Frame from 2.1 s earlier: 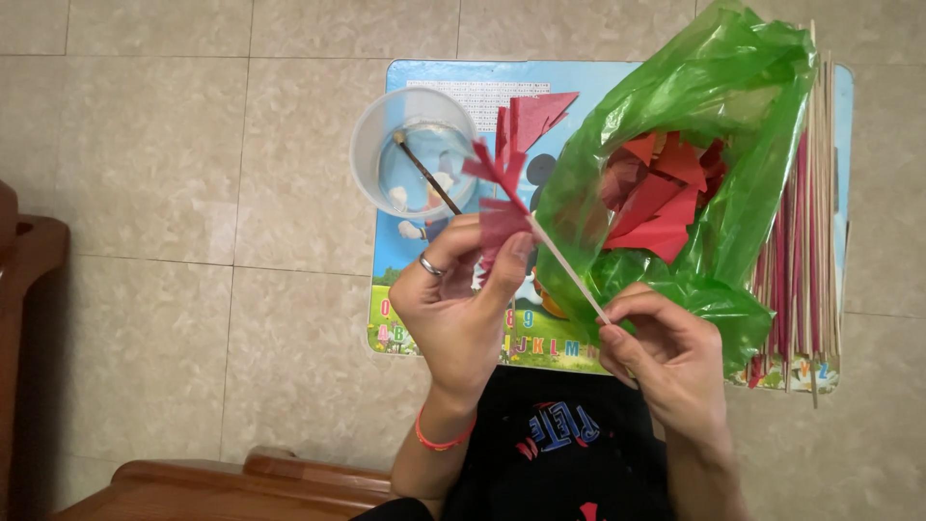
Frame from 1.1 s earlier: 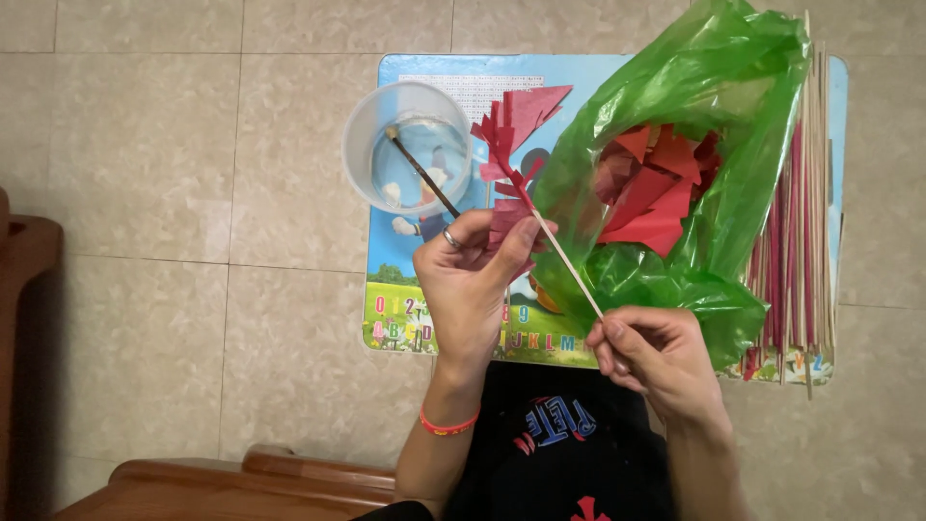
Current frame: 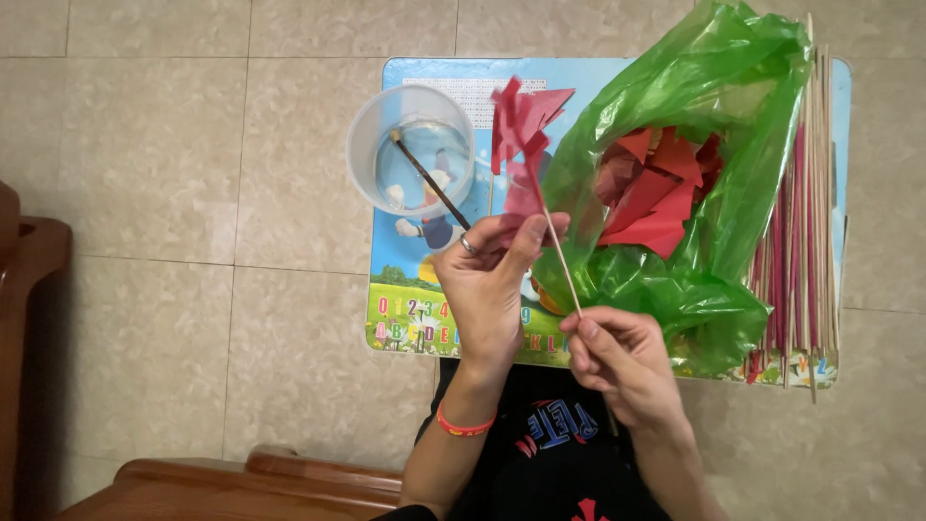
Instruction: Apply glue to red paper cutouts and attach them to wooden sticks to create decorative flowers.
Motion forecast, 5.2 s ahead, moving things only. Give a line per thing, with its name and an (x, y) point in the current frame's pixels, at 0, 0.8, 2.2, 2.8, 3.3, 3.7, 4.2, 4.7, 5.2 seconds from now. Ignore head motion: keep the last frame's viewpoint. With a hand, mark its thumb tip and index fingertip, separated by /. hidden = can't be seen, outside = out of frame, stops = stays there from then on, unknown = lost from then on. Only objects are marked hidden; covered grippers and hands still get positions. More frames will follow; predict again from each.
wooden stick wrapped with red fringed paper: (554, 239) (565, 228) (566, 222) (570, 216) (582, 215) (571, 215) (577, 212) (579, 211) (553, 223)
left hand: (536, 220)/(540, 217) (553, 232)/(555, 232) (559, 231)/(559, 224) (563, 238)/(562, 236) (576, 241)/(580, 232) (561, 235)/(566, 224) (569, 240)/(559, 207) (572, 243)/(574, 231) (547, 234)/(550, 232)
right hand: (587, 324)/(565, 327) (579, 314)/(568, 304) (590, 306)/(573, 290) (590, 313)/(572, 309) (592, 307)/(580, 300) (594, 305)/(582, 294) (595, 304)/(587, 294) (591, 299)/(588, 280) (607, 306)/(559, 317)

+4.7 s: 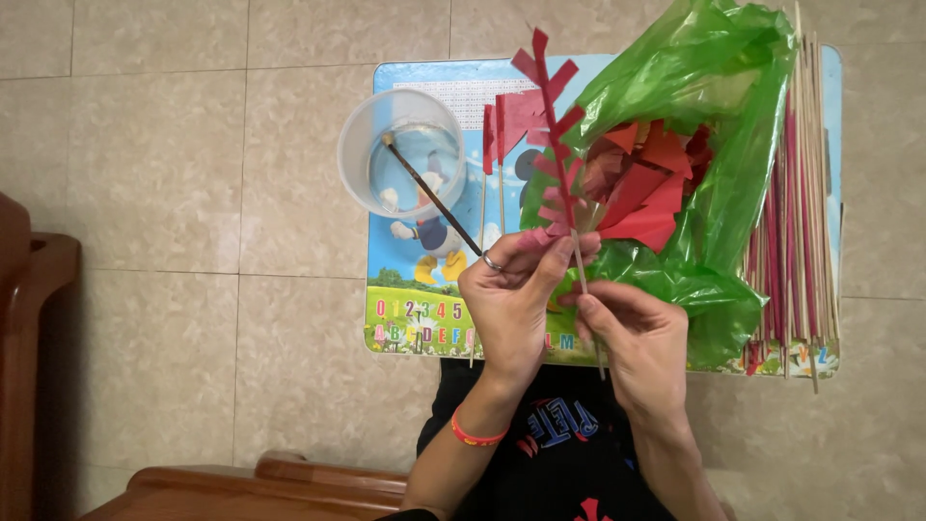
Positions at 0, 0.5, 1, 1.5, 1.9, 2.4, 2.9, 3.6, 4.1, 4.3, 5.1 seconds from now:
wooden stick wrapped with red fringed paper: (569, 214) (544, 227) (547, 220) (546, 221) (564, 208) (558, 203) (530, 225) (527, 228) (514, 227) (442, 240) (354, 245)
left hand: (561, 246)/(563, 234) (537, 238)/(539, 235) (540, 239)/(547, 232) (541, 241)/(548, 232) (559, 247)/(566, 242) (559, 254)/(556, 234) (510, 279)/(503, 266) (476, 289)/(498, 275) (495, 302)/(489, 279) (441, 299)/(435, 280) (363, 283)/(359, 268)
right hand: (586, 301)/(582, 282) (600, 307)/(554, 320) (569, 306)/(562, 300) (588, 311)/(558, 329) (582, 305)/(575, 304) (566, 303)/(563, 284) (540, 282)/(532, 247) (520, 273)/(518, 271) (511, 277)/(509, 269) (506, 238)/(477, 207) (369, 207)/(391, 208)

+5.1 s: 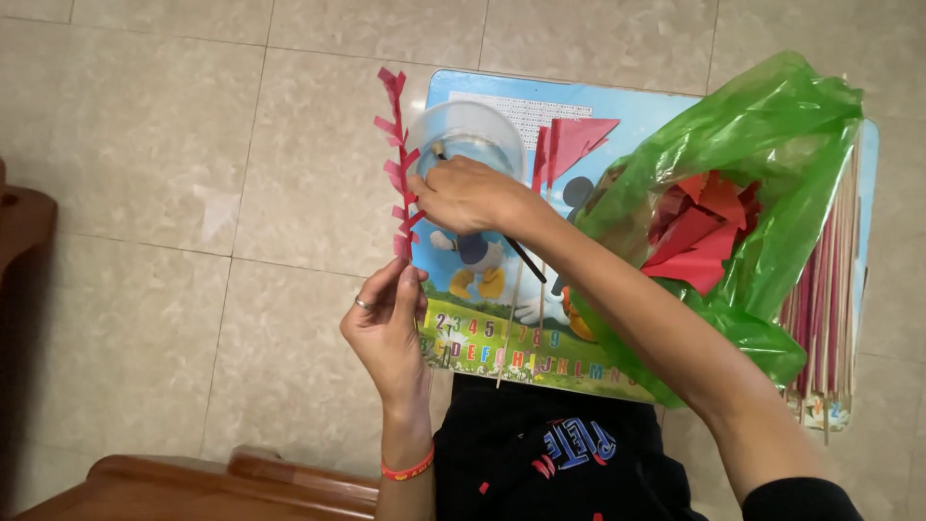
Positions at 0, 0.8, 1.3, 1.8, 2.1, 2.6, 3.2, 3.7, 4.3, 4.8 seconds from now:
wooden stick wrapped with red fringed paper: (405, 232) (425, 220) (429, 220) (430, 221) (428, 218) (476, 179) (491, 176) (493, 176) (529, 181) (540, 188)
left hand: (410, 273)/(406, 257) (425, 260)/(420, 244) (429, 260)/(428, 244) (430, 260)/(429, 244) (426, 257)/(424, 242) (469, 220)/(465, 200) (483, 226)/(480, 202) (487, 227)/(485, 198) (501, 243)/(514, 220) (524, 253)/(524, 222)
right hand: (417, 195)/(433, 198) (420, 208)/(431, 210) (414, 213)/(428, 213) (414, 208)/(431, 211) (428, 196)/(441, 198) (537, 248)/(501, 212) (522, 255)/(494, 199) (553, 200)/(559, 154) (542, 212)/(554, 131) (537, 220)/(547, 125)

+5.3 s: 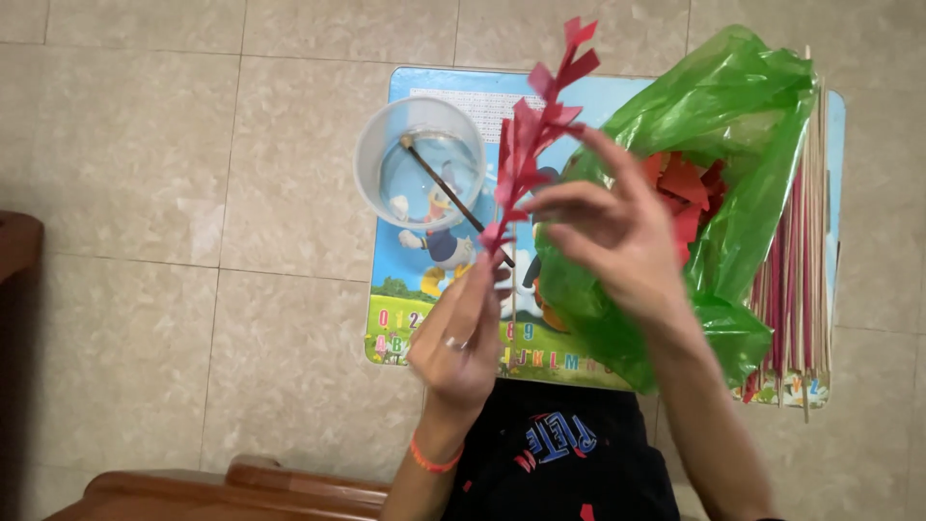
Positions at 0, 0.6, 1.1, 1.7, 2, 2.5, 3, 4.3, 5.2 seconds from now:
wooden stick wrapped with red fringed paper: (511, 200) (556, 251) (564, 261) (550, 243) stops
pink-dyed wooden stick: hidden hidden hidden hidden hidden (810, 233) (897, 217) (682, 363) (881, 387)
left hand: (491, 280)/(482, 249) (536, 293)/(525, 263) (538, 301)/(535, 280) (530, 271)/(505, 222) (480, 295)/(462, 252) (465, 314)/(461, 277) (462, 316)/(461, 281) (573, 285)/(490, 212) (693, 212)/(690, 172)
right hand: (548, 234)/(579, 128) (724, 234)/(794, 184) (775, 247)/(861, 199) (740, 237)/(819, 177) (794, 227)/(861, 187) (815, 227)/(870, 202) (892, 224)/outside (698, 379)/(736, 294) outside

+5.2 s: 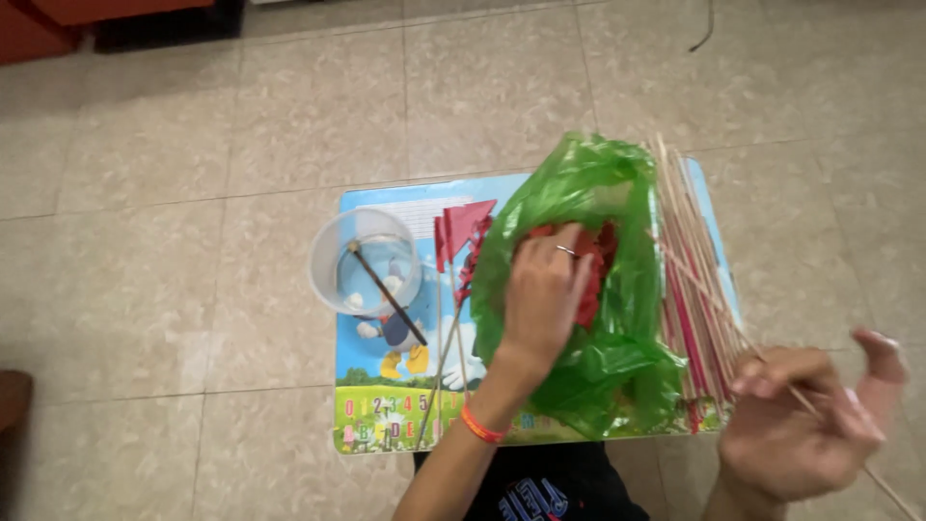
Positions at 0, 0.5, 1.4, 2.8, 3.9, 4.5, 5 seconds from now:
pink-dyed wooden stick: (781, 381) (779, 373) (717, 346) (627, 362) (633, 363) (592, 321) (496, 315)
red fringed paper strip: hidden hidden (564, 255) (541, 300) (521, 307) (382, 350) (367, 318)
left hand: (586, 257)/(573, 226) (560, 268)/(560, 225) (544, 253)/(520, 208) (548, 324)/(501, 258) (515, 327)/(479, 274) (372, 356)/(371, 349) (357, 326)/(357, 310)
right hand: (852, 399)/(842, 350) (832, 390)/(838, 333) (700, 304)/(765, 256) (567, 301)/(628, 217) (541, 312)/(593, 211) (596, 264)/(495, 254) (421, 294)/(420, 235)

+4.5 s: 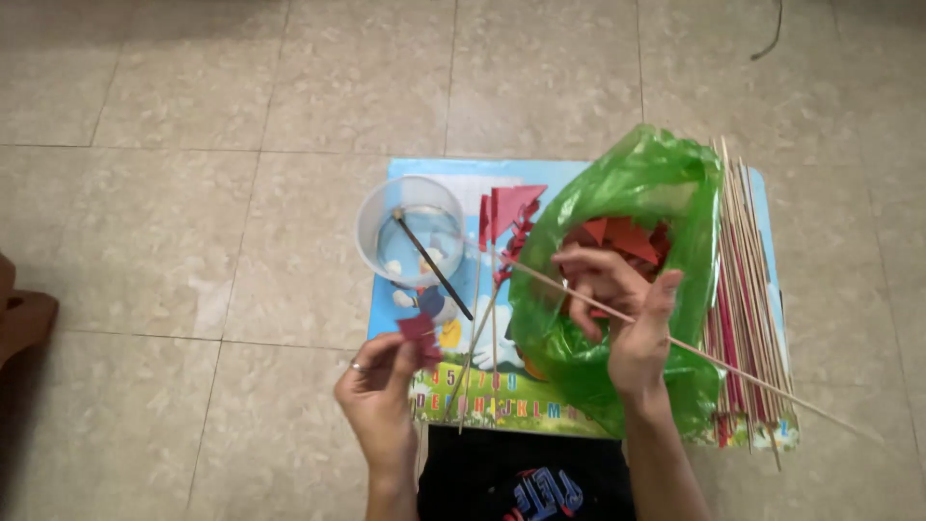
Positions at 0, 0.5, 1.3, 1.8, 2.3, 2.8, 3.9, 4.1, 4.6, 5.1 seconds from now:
pink-dyed wooden stick: (658, 334) (550, 318) (558, 301) (582, 319) (580, 337) (569, 321) (525, 295) (538, 295) (544, 289) (554, 336)
red fringed paper strip: (421, 339) (408, 305) (396, 300) (408, 283) (408, 274) (421, 270) (449, 282) (445, 279) (461, 296) (403, 275)
left hand: (411, 343)/(410, 336) (397, 311)/(398, 296) (382, 293)/(356, 269) (398, 271)/(388, 252) (399, 275)/(383, 256) (411, 264)/(398, 243) (433, 283)/(440, 269) (458, 285)/(424, 254) (468, 300)/(454, 257) (394, 262)/(341, 221)
right hand: (672, 278)/(560, 256) (475, 287)/(480, 228) (486, 265)/(491, 212) (526, 283)/(537, 227) (523, 279)/(530, 230) (536, 287)/(563, 229) (517, 248)/(539, 199) (528, 245)/(549, 194) (535, 243)/(562, 192) (575, 334)/(569, 265)

